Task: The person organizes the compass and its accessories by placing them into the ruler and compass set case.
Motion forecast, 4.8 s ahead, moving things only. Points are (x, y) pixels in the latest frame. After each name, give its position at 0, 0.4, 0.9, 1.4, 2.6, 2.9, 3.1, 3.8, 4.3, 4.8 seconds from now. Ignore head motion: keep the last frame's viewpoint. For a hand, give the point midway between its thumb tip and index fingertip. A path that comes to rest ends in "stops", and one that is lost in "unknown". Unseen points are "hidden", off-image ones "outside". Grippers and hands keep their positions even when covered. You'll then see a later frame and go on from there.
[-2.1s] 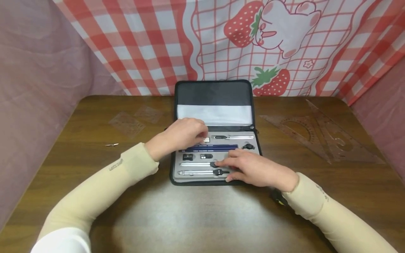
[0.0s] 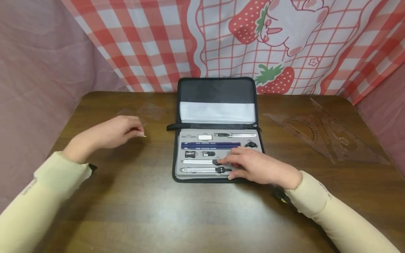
small metal compass tip: (144, 136) (185, 133) (194, 136) (193, 137) (189, 137) stops
clear plastic stencil template: (127, 113) (127, 113) (127, 113) (127, 113) (127, 113) (127, 113) (127, 113) (129, 118) (131, 121) (136, 120)
left hand: (149, 135) (187, 134) (196, 136) (195, 135) (188, 134) (188, 135) (188, 135) (151, 115) (127, 121) (136, 113)
right hand: (227, 170) (226, 170) (226, 170) (226, 171) (229, 168) (256, 147) (260, 148) (260, 153) stops

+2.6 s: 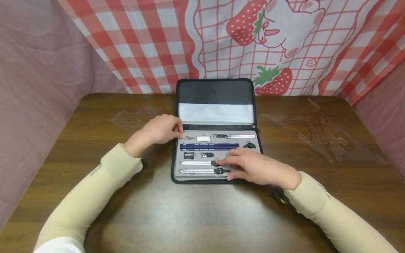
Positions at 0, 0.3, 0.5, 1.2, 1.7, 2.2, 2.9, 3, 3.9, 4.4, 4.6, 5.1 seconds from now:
clear plastic stencil template: (127, 122) (127, 122) (127, 122) (129, 122) (129, 122) (135, 122) (184, 90) (187, 90) (189, 94) (191, 97) stops
left hand: (186, 135) (187, 136) (187, 136) (150, 117) (126, 122) (135, 114) (186, 76) (190, 76) (195, 81) (195, 92) (195, 94) (160, 99)
right hand: (227, 169) (254, 148) (258, 148) (258, 154) stops

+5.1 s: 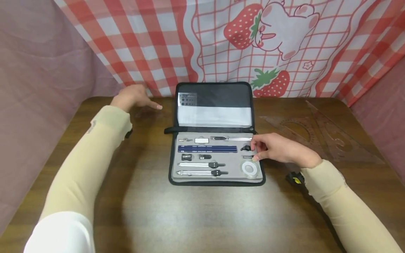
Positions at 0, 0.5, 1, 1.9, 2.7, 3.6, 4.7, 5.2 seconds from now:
clear plastic stencil template: (150, 117) (151, 115) (154, 114) (174, 94) (188, 95) (188, 101) stops
left hand: (160, 101) (151, 113) (153, 115) (181, 88) (195, 92) (194, 103) (181, 95) (182, 96)
right hand: (255, 154) (255, 155) (255, 154) (255, 154) (255, 154) (255, 154) (254, 153) (262, 148)

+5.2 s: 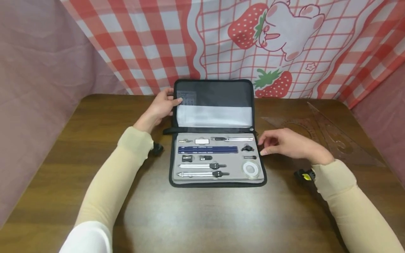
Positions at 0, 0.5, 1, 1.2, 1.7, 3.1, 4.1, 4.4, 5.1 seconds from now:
clear set square with protractor cutout: (302, 129) (299, 129) (286, 129) (283, 129) (282, 129) (288, 130) stops
right hand: (264, 149) (311, 139) (306, 139) (306, 140) (289, 139) (298, 121) (297, 119) stops

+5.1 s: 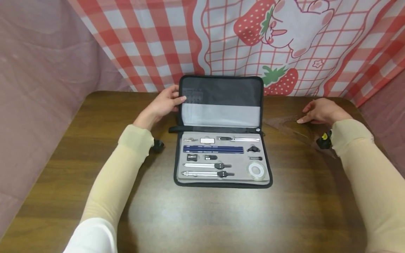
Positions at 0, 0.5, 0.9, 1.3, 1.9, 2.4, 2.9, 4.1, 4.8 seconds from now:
clear set square with protractor cutout: (296, 129) (296, 128) (295, 127) (293, 129) (293, 129) (294, 132) (301, 138) (298, 140) (301, 146)
right hand: (302, 117) (303, 117) (303, 116) (302, 118) (284, 128) (280, 132) (291, 137) (293, 145) (292, 135)

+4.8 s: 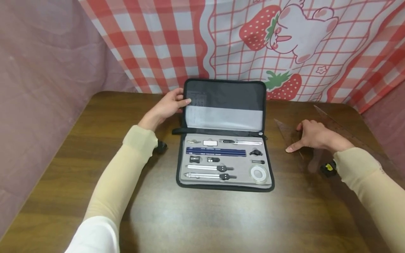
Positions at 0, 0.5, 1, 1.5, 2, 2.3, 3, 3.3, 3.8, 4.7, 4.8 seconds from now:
right hand: (295, 139) (294, 140) (292, 137) (283, 130) (281, 131) (283, 134) (288, 135) (290, 132) (303, 150) (304, 152) (304, 155)

